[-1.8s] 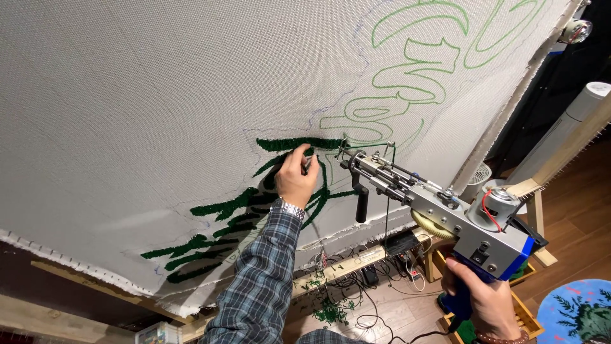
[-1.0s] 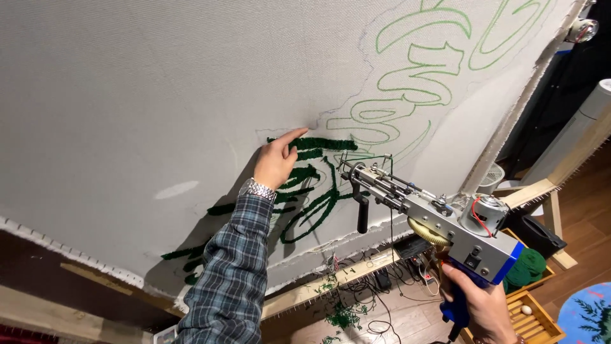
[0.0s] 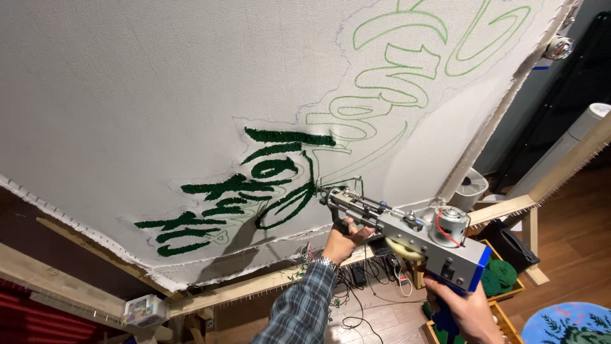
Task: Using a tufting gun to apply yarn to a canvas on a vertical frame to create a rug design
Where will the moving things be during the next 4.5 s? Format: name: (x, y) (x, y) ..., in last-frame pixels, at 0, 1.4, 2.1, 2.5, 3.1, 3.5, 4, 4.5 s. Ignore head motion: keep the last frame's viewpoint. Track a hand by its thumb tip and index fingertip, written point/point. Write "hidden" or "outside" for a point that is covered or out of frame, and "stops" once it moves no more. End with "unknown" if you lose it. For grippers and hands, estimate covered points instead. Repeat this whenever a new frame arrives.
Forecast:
tufting gun: (415, 239) (378, 254) (380, 257) (378, 253) (374, 249) (382, 240) (390, 231) (389, 233)
left hand: (367, 227)/(356, 226) (339, 241)/(335, 243) (334, 247)/(334, 250) (332, 243)/(331, 249) (332, 240)/(331, 243) (339, 226)/(321, 237) (346, 219)/(326, 224) (335, 229)/(332, 231)
right hand: (427, 281)/(432, 280) (399, 301)/(406, 273) (395, 293)/(399, 275) (394, 292)/(399, 272) (389, 287)/(393, 267) (392, 277)/(395, 270) (397, 267)/(402, 251) (405, 272)/(409, 245)

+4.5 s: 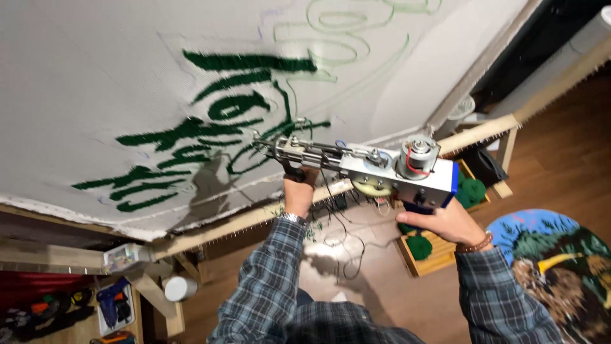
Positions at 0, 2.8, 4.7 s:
tufting gun: (380, 172) (337, 213) hidden
green yarn ball: (408, 227) (408, 227) (404, 201)
left hand: (320, 168)/(316, 172) (283, 224)/(283, 215) unknown
right hand: (397, 215)/(402, 185) (382, 239)/(382, 239) (390, 206)/(396, 202)

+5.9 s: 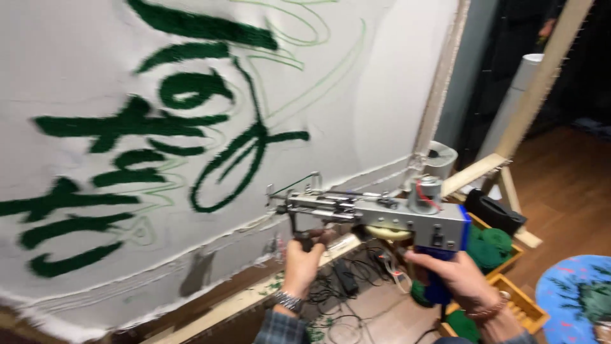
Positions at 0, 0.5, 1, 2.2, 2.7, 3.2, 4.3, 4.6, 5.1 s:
tufting gun: (391, 216) (389, 216) (382, 207) (346, 203) (378, 181) (382, 186) (369, 173) (360, 165) (334, 159)
left hand: (323, 241)/(324, 233) (322, 229)/(319, 223) (303, 227)/(300, 211) (280, 235)/(271, 225) (323, 186)/(311, 184) (334, 186)/(322, 188) (325, 167)/(312, 162) (320, 165)/(306, 172) (304, 158)/(302, 159)
right hand: (408, 256)/(414, 261) (407, 262)/(411, 265) (403, 252)/(404, 250) (378, 234)/(382, 214) unknown

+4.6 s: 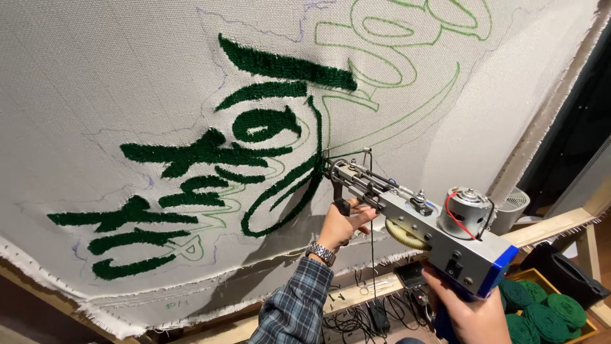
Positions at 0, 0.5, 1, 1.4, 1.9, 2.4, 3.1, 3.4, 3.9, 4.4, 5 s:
tufting gun: (425, 225) (393, 208) (390, 207) (391, 208) (395, 209) (402, 201) (424, 209) (445, 220) (462, 227) (468, 227) (468, 229)
left hand: (375, 211)/(359, 216) (357, 196)/(355, 196) (355, 194)/(353, 195) (355, 192)/(354, 187) (358, 192)/(353, 190) (364, 186)/(356, 187) (380, 197)/(375, 199) (390, 204)/(390, 208) (399, 210)/(398, 213) (405, 208)/(406, 208) (363, 190)/(347, 174)
right hand: (427, 278)/(438, 256) (394, 266)/(397, 247) (385, 261)/(396, 241) (388, 264)/(394, 243) (386, 261)/(400, 239) (391, 253)/(412, 233) (425, 271)/(432, 246) (459, 283)/(465, 254) (467, 289)/(468, 285) (472, 290)/(483, 283) (474, 290)/(479, 274)

